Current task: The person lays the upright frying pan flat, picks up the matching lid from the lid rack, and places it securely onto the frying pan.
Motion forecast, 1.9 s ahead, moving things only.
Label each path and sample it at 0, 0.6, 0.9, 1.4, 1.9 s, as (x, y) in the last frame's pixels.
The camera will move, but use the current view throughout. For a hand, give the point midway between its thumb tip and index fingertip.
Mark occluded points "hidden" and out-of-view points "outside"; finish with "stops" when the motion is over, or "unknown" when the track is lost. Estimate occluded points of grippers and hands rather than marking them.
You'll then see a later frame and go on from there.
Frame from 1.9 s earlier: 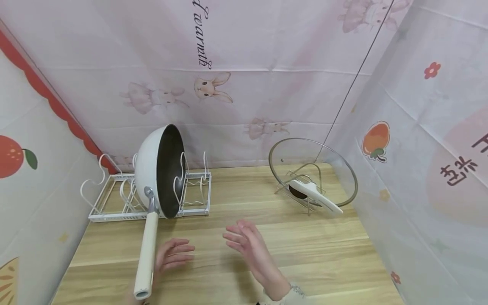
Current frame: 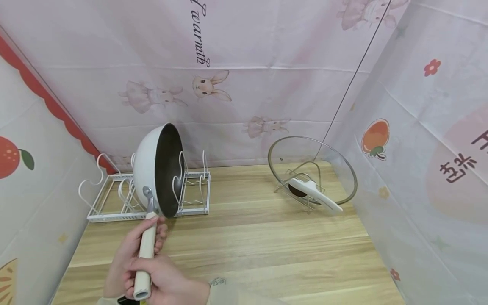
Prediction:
white frying pan with dark interior: (158, 174) (158, 173) (159, 173) (155, 167) (150, 161)
right hand: (124, 264) (128, 269) (129, 279) (124, 288) (125, 291)

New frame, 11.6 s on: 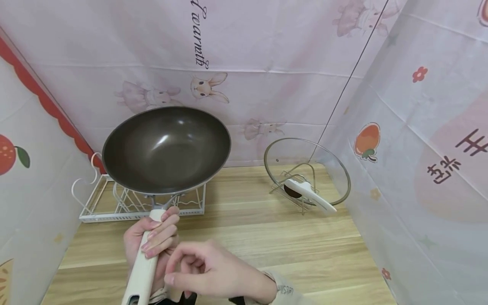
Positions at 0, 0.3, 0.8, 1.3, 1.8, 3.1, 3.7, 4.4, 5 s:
white frying pan with dark interior: (166, 155) (166, 155) (165, 156) (168, 157) (173, 156) (209, 159) (225, 166) (238, 186) (245, 201)
left hand: (156, 220) (154, 221) (154, 221) (156, 222) (161, 222) (171, 222) (171, 226) (177, 246) (185, 256)
right hand: (167, 275) (190, 220) (221, 147) (225, 133) (230, 140) (265, 162) (278, 179) (289, 204) (293, 220)

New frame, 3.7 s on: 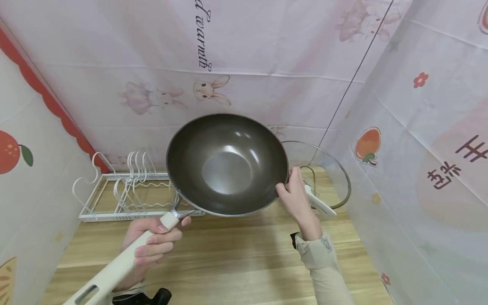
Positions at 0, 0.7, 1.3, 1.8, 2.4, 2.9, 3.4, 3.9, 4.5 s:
white frying pan with dark interior: (226, 168) (239, 188) (246, 203) (249, 213) (248, 220) (249, 223) (251, 224) stops
left hand: (172, 227) (178, 247) (186, 257) (191, 262) (191, 261) (195, 260) (198, 259) stops
right hand: (279, 181) (290, 206) (294, 223) (293, 232) (290, 239) stops

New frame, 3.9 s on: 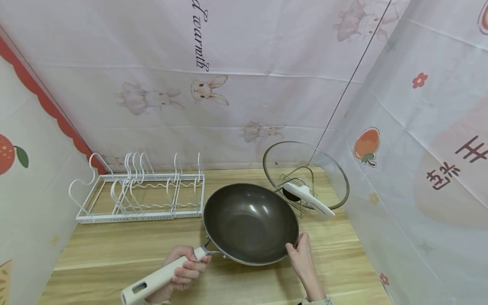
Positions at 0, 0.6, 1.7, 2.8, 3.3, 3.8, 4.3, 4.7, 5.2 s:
left hand: (196, 259) (196, 260) (189, 250) (182, 242) (177, 239) (183, 244) (191, 241) (206, 230) (225, 215)
right hand: (289, 243) (288, 244) (278, 255) (277, 262) (279, 260) (281, 259) (282, 256) (287, 252) (303, 233)

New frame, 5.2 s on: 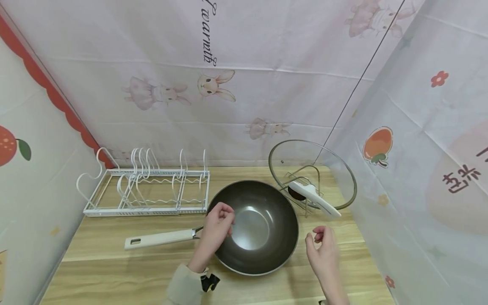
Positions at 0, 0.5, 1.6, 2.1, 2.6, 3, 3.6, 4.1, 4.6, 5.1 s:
glass lid with white handle: (313, 175) (313, 175) (313, 175) (313, 175) (313, 175) (313, 175) (314, 174) (319, 171) (326, 166) (336, 162)
left hand: (230, 213) (245, 200) (278, 187) (286, 187) (288, 185) (289, 185) (289, 186) (289, 184) stops
right hand: (309, 233) (322, 212) (315, 197) (312, 197) (309, 196) (309, 196) (308, 194) (311, 193) (317, 190) (324, 186)

